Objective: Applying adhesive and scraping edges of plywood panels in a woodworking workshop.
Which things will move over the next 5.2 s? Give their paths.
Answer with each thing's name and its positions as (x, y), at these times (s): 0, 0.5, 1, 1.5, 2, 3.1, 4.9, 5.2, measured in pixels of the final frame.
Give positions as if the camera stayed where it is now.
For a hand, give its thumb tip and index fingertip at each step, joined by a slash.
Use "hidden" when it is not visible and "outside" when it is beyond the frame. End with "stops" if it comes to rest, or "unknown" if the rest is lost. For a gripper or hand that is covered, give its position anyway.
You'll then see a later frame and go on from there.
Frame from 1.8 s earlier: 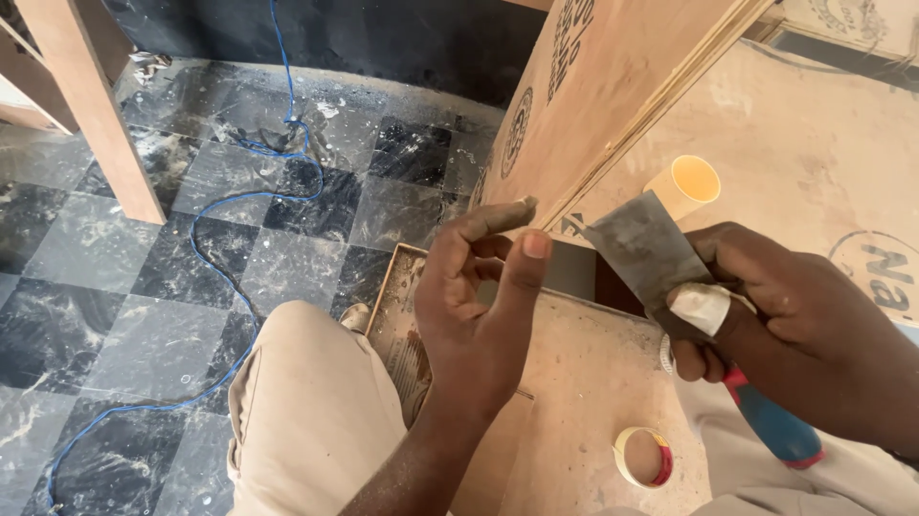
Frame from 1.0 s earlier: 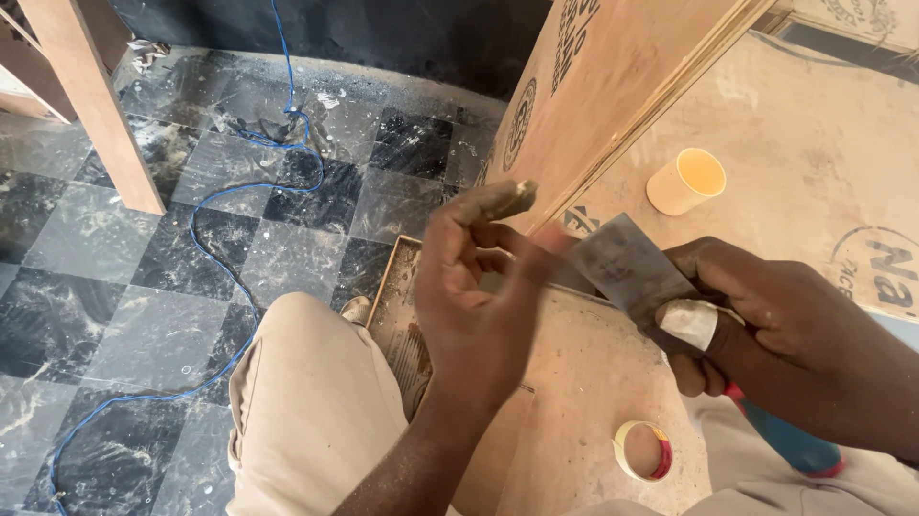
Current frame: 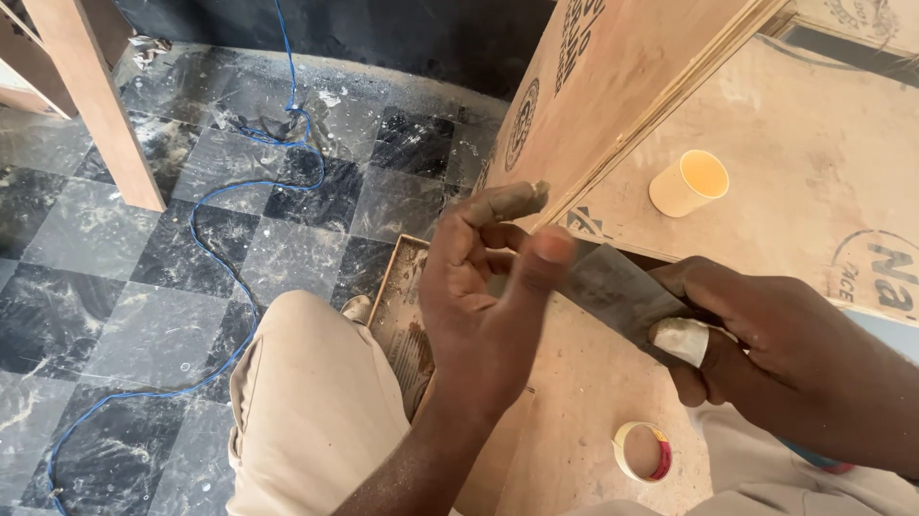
wide chisel with blue and red handle: (675, 337) (683, 339) (683, 326) (684, 329) (684, 329) (686, 359) (726, 312) (750, 299)
left hand: (573, 244)/(532, 197) (649, 311)/(565, 202) (621, 325)/(581, 208) (625, 307)/(577, 215) (622, 322)/(564, 198) (575, 300)/(536, 202) (499, 228)/(516, 257) (493, 235)/(518, 257)
right hand: (712, 352)/(651, 309) (704, 345)/(661, 313) (715, 330)/(658, 285) (705, 342)/(656, 272) (699, 335)/(659, 275) (695, 358)/(663, 303) (722, 296)/(701, 284) (745, 284)/(726, 277)

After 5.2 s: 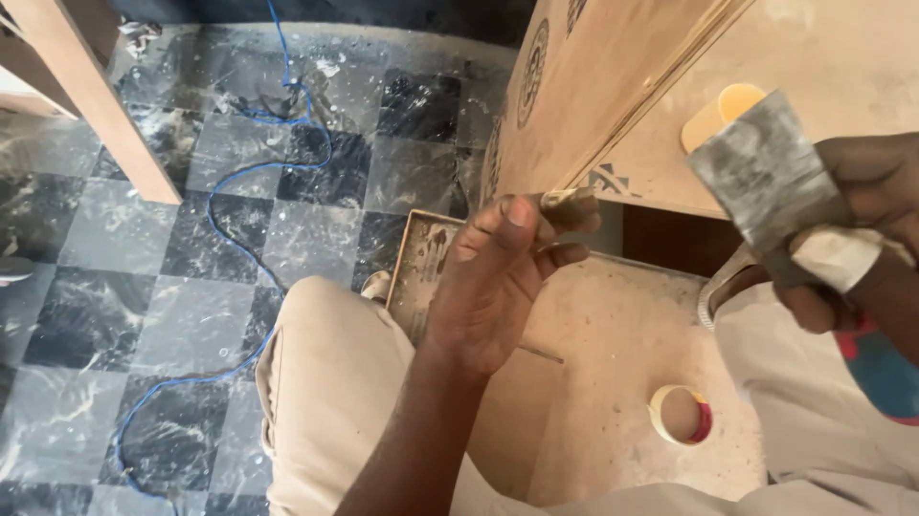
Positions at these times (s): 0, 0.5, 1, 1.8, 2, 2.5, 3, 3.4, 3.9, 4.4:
wide chisel with blue and red handle: (818, 258) (841, 255) (836, 260) (777, 300) (750, 293) (716, 305) (734, 319) (728, 327) stops
left hand: (515, 213)/(546, 236) (526, 221)/(540, 182) (542, 238)/(526, 192) (478, 263)/(472, 251) (507, 281)/(506, 266) (606, 290)/(613, 302) (623, 327)/(620, 322) (611, 314)/(614, 295) (648, 376)/(640, 323) (624, 330)/(615, 343)
right hand: (813, 242)/(788, 234) (817, 239)/(799, 228) (805, 250)/(809, 249) (763, 335)/(672, 297) (761, 328)/(678, 280) (735, 346)/(651, 271) (755, 351)/(688, 291) (759, 365)/(679, 298) (761, 361)/(676, 295) (754, 362)/(671, 285)

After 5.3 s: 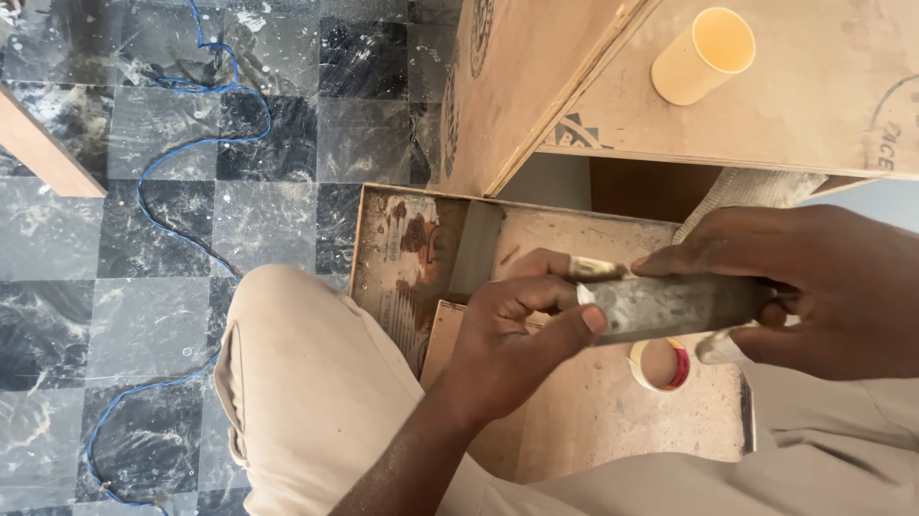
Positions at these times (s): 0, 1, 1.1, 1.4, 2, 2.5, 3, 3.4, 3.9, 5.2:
wide chisel with blue and red handle: (732, 301) (739, 296) (736, 298) (731, 299) (725, 299) (717, 303) (765, 356) (840, 341) (834, 357) (796, 334)
yellow plastic cup: (704, 56) (704, 56) (704, 56) (704, 56) (704, 56) (704, 56) (704, 56) (704, 56) (698, 194) (450, 266)
left hand: (598, 322)/(595, 332) (584, 285)/(590, 329) (577, 277)/(592, 325) (564, 274)/(588, 329) (571, 303)/(594, 336) (525, 257)/(570, 281) (691, 237)/(649, 104) (734, 87)/outside (720, 236)/(714, 140) (458, 280)/(457, 231)
right hand: (737, 332)/(639, 260) (734, 331)/(640, 249) (730, 331)/(637, 249) (713, 337)/(634, 252) (735, 335)/(645, 254) (723, 339)/(631, 251) (758, 369)/(676, 320) (831, 359)/(765, 347) (857, 375)/(747, 351) (786, 334)/(735, 308)

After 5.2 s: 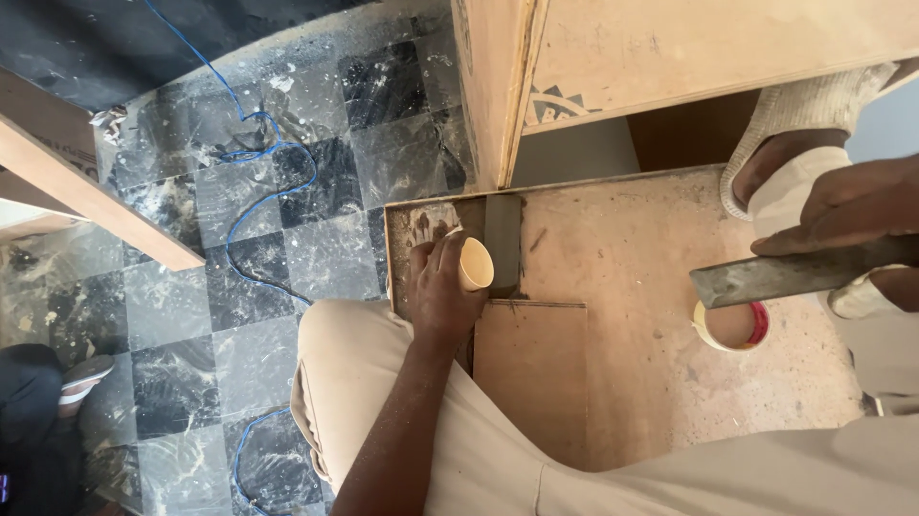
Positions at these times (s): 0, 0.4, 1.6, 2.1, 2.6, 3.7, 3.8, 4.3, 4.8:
wide chisel with blue and red handle: (854, 264) (849, 266) (855, 266) (854, 267) (853, 267) (848, 278) (857, 281) (797, 261) (781, 241)
yellow plastic cup: (467, 265) (465, 265) (467, 264) (467, 265) (467, 266) (672, 161) (733, 92) outside (675, 14)
left hand: (475, 277)/(461, 231) (473, 281)/(460, 231) (471, 286)/(462, 234) (470, 285)/(462, 234) (469, 284)/(465, 234) (734, 212)/(679, 71) (773, 137)/(735, 2) (731, 37)/outside (462, 301)/(442, 269)

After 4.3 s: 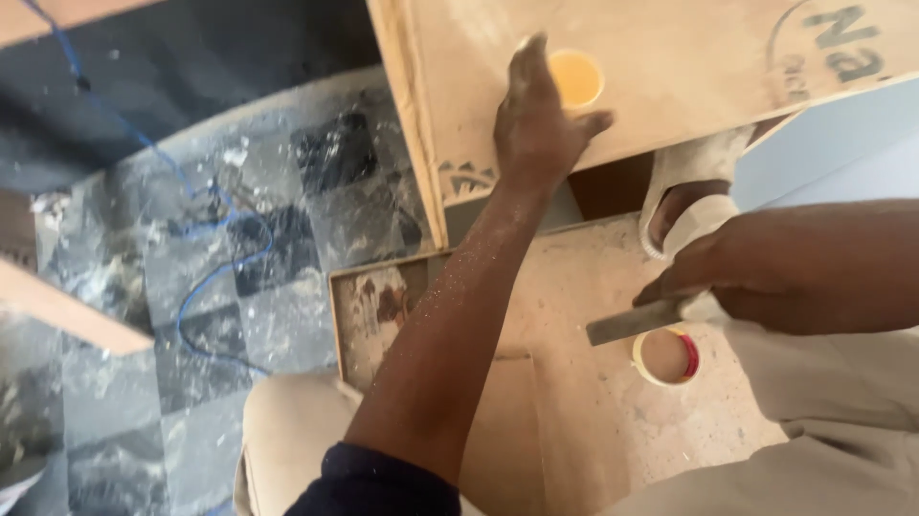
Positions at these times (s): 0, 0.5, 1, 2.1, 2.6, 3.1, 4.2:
wide chisel with blue and red handle: (689, 307) (675, 289) (575, 305) (545, 341) (546, 330) (545, 334) (536, 336)
left hand: (611, 118)/(538, 47) (408, 367)/(387, 338) (380, 369)/(357, 326) (472, 396)/(452, 314) (482, 397)/(448, 313) (472, 402)/(442, 316) (474, 391)/(442, 309)
right hand: (731, 300)/(652, 308) (686, 318)/(584, 261) (567, 324)/(492, 309) (485, 348)/(460, 318) (483, 343)/(466, 317) (488, 344)/(466, 328) (485, 339)/(454, 309)

